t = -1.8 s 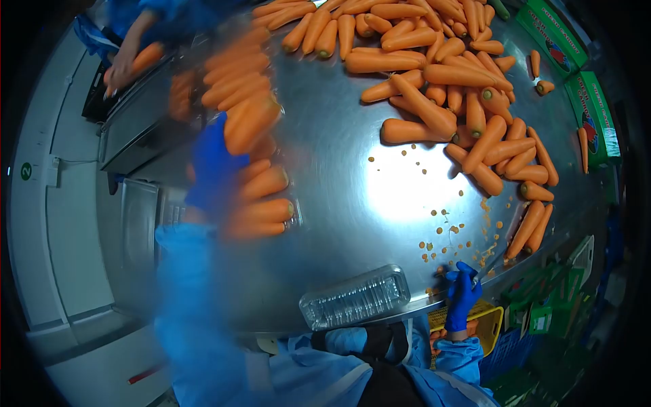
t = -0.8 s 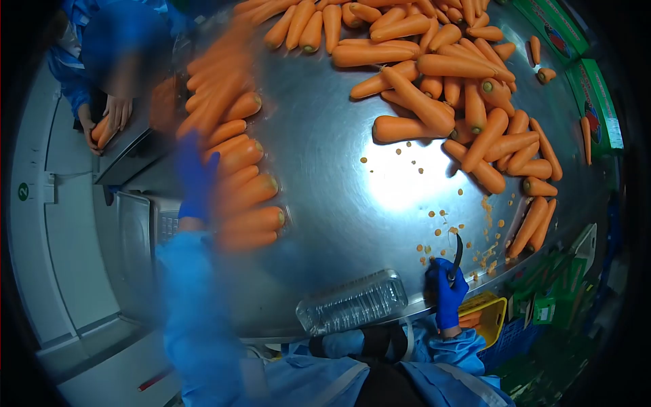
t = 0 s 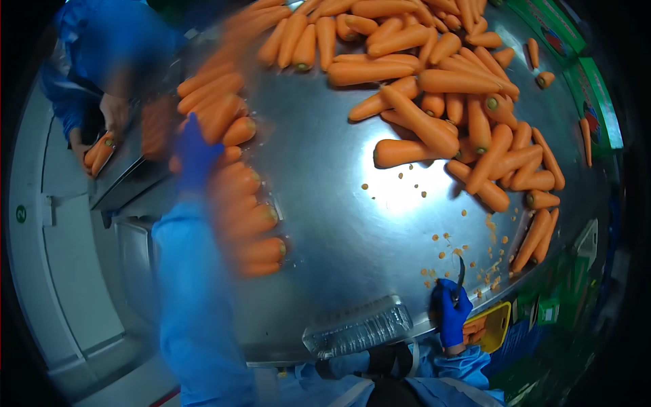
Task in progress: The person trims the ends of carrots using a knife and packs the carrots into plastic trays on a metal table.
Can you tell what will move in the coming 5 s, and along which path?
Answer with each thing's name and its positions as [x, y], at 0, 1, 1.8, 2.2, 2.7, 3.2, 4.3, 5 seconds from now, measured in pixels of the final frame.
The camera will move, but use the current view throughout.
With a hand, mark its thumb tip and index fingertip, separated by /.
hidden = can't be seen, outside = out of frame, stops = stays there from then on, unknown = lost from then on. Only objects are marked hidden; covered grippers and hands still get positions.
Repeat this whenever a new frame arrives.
clear plastic tray: hidden hidden hidden [366, 332] [364, 288] [369, 272] [343, 210] [343, 210]
left hand: [217, 143]/[192, 112] [353, 328]/[355, 317] [349, 333]/[349, 322] [341, 326]/[346, 316] [344, 284]/[348, 272] [349, 267]/[352, 254] [352, 275]/[352, 261] [337, 263]/[336, 254]

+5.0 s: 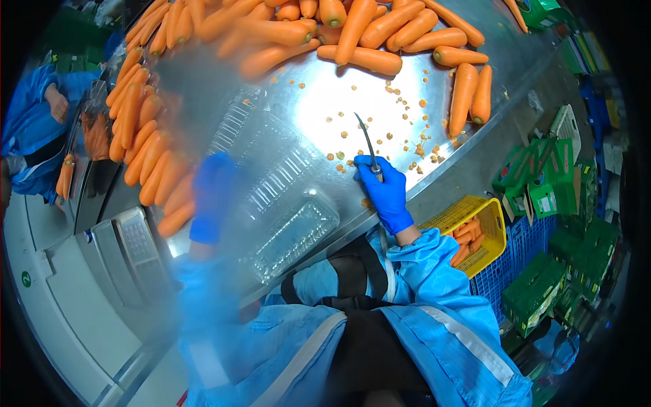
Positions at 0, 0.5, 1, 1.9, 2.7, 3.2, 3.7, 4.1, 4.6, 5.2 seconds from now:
curved knife: [368, 144] [367, 141] [359, 149] [387, 38] [460, 69] [367, 150] [366, 218] [415, 181] [399, 211] [431, 138]
clear plastic tray: [242, 166] [212, 264] hidden hidden hidden hidden [203, 242] stops
carrot: [355, 30] [355, 30] [355, 30] [358, 22] [347, 72] [357, 149] [354, 188] [382, 202] [420, 207] [308, 208]
carrot: [413, 30] [413, 30] [413, 30] [422, 23] [433, 96] [364, 185] [354, 212] [371, 227] [397, 239] [333, 184]
left hand: [232, 170]/[229, 162] [192, 249]/[190, 244] [194, 214]/[184, 200] [355, 60]/[334, 48] [330, 53]/[336, 55] [383, 187]/[357, 135] [366, 220]/[353, 163] [383, 229]/[371, 175] [402, 246]/[407, 183] [244, 169]/[301, 120]
right hand: [363, 168]/[360, 160] [361, 169]/[358, 161] [359, 174]/[356, 165] [408, 60]/[404, 26] [442, 91]/[438, 61] [360, 188]/[370, 153] [405, 216]/[404, 200] [438, 198]/[441, 184] [430, 213]/[430, 195] [417, 173]/[415, 149]

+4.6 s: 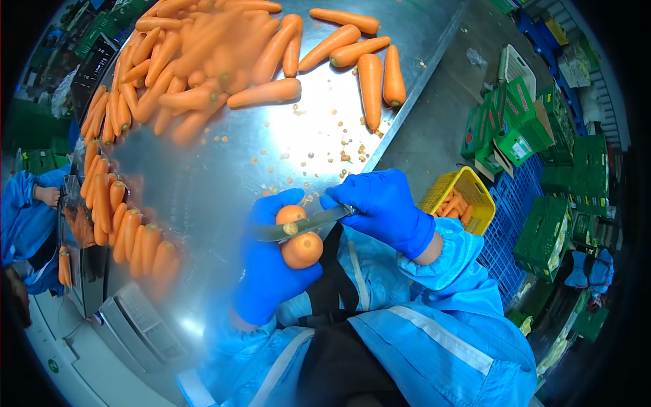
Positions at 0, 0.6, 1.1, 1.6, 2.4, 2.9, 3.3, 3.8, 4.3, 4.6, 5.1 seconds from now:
curved knife: [305, 224] [326, 145] [209, 260] [185, 258] [194, 253] [225, 238] [271, 197] [383, 93] [360, 107] [364, 100] [374, 80]
clear plastic tray: [191, 297] [191, 297] [191, 297] [191, 297] [196, 290] [188, 288] [173, 293] [179, 291] stops
carrot: [291, 218] [214, 245] [182, 287] [158, 318] [177, 297] [173, 293] stops
carrot: [302, 249] [239, 219] [184, 261] [180, 292] [194, 292] [188, 293] stops
carrot: [267, 94] [267, 94] [267, 94] [267, 94] [267, 94] [267, 94] [267, 94] [267, 94] [267, 94] [268, 102] [241, 139]
carrot: [370, 91] [370, 91] [370, 91] [370, 91] [370, 91] [370, 91] [370, 91] [370, 91] [370, 91] [374, 85] [364, 111]
left hand: [319, 253]/[294, 198] [169, 229]/[205, 177] [153, 279]/[167, 240] [164, 309]/[146, 306] [211, 290]/[175, 275] [200, 298]/[167, 285] [191, 281]/[171, 266] [212, 201]/[207, 185] [234, 98]/[243, 118] [236, 95]/[241, 103] [236, 130]/[236, 118]
right hand: [341, 215]/[328, 200] [323, 182]/[318, 161] [216, 282]/[197, 235] [192, 293]/[190, 265] [206, 278]/[204, 269] [235, 270]/[232, 259] [278, 227]/[273, 214] [381, 116]/[390, 101] [368, 127]/[386, 91] [379, 121]/[391, 93] [382, 104]/[385, 80]

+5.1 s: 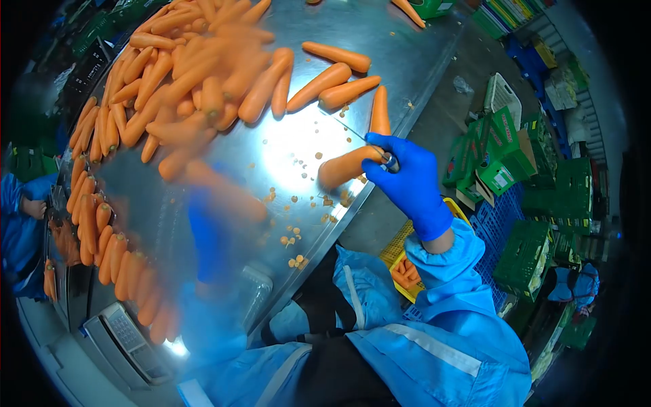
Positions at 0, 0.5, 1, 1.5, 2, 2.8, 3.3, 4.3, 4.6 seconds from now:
curved knife: [361, 139] [265, 233] [276, 271] [293, 247] [334, 170] [222, 207] [163, 199] [232, 211] [268, 229]
clear plastic tray: [172, 220] [172, 220] [172, 220] [172, 220] [172, 220] [172, 220] [172, 220] [127, 192] [128, 192]
carrot: [229, 193] [255, 228] [246, 245] [273, 245] [240, 246] [193, 250] [160, 231] [132, 184] [133, 190]
carrot: [349, 166] [272, 248] [269, 263] [288, 275] [236, 271] [192, 283] [147, 227] [123, 187] [122, 196]
left hand: [224, 186]/[223, 168] [289, 255]/[251, 213] [279, 275]/[244, 234] [301, 291]/[274, 235] [196, 269]/[226, 215] [157, 282]/[170, 261] [147, 231]/[137, 216] [141, 191]/[119, 179] [205, 248]/[197, 234]
right hand: [367, 166]/[372, 139] [274, 260]/[276, 226] [311, 263]/[301, 247] [323, 245]/[317, 231] [331, 204]/[325, 204] [211, 262]/[212, 232] [157, 218]/[167, 211] [238, 232]/[237, 217] [258, 235]/[256, 220]

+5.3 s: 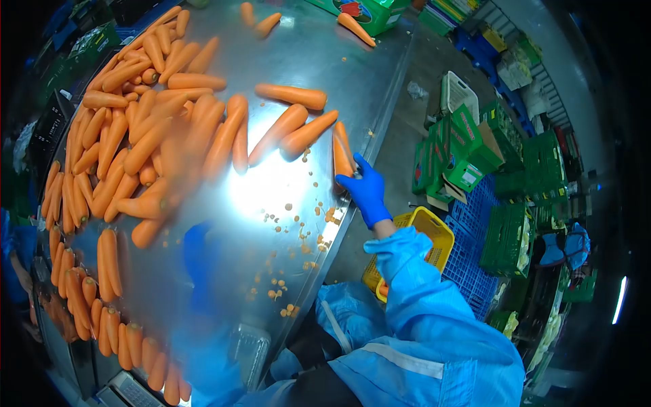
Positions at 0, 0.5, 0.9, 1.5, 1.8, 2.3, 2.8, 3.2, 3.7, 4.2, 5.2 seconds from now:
curved knife: [329, 221] [378, 173] [386, 186] [314, 287] [293, 336] [270, 346] [279, 345] [298, 303] [308, 270] [257, 310] [211, 322]
carrot: [343, 155] [350, 168] [355, 179] [262, 286] [240, 318] [259, 351] [270, 345] [272, 350] [270, 351] [205, 367] [180, 372]
carrot: [308, 134] [316, 129] [303, 172] [238, 290] [239, 305] [244, 335] [256, 327] [261, 334] [260, 332] [204, 346] [169, 356]
left hand: [221, 238]/[211, 222] [303, 147]/[296, 137] [297, 186]/[297, 183] [225, 287]/[228, 264] [249, 319]/[221, 283] [273, 347]/[245, 326] [282, 350]/[256, 315] [287, 349]/[264, 324] [288, 352]/[263, 317] [183, 375]/[169, 320] [159, 380]/[147, 335]
right hand: [340, 175]/[358, 157] [369, 189]/[347, 182] [378, 204]/[349, 195] [295, 329]/[283, 283] [281, 351]/[264, 318] [297, 337]/[289, 328] [306, 329]/[301, 326] [319, 302]/[313, 293] [307, 279]/[302, 269] [256, 352]/[239, 307] [213, 351]/[200, 335]

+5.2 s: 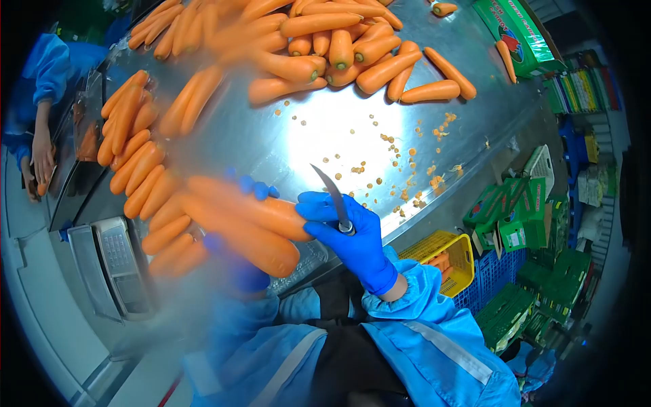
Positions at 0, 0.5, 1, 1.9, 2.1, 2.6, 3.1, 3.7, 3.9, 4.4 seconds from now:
curved knife: [335, 197] [395, 173] [349, 169] [378, 194] [366, 195] [376, 190] [384, 191] [381, 196] [380, 195] [371, 195]
clear plastic tray: hidden [266, 180] [259, 187] [248, 199] [244, 202] [238, 215] [145, 236] [56, 167] [68, 153] [42, 173]
carrot: [244, 237] [258, 236] [211, 239] [241, 193] [233, 201] [221, 224] [129, 241] [71, 158] [65, 145] [38, 176]
carrot: [254, 209] [278, 211] [311, 201] [260, 199] [256, 204] [250, 220] [150, 239] [82, 161] [75, 149] [44, 171]
left hand: [213, 233]/[229, 174] [208, 223]/[228, 183] [200, 225]/[189, 198] [268, 220]/[244, 172] [266, 224]/[243, 172] [259, 214]/[246, 175] [188, 226]/[161, 177] [76, 171]/[58, 145] [72, 168]/[61, 143] [128, 228]/[118, 210]
right hand: [308, 230]/[307, 206] [383, 202]/[391, 175] [323, 212]/[328, 178] [366, 219]/[362, 210] [359, 219]/[358, 210] [366, 214]/[364, 213] [370, 215]/[369, 208] [368, 216]/[364, 213] [368, 215]/[363, 213] [361, 216]/[357, 214]

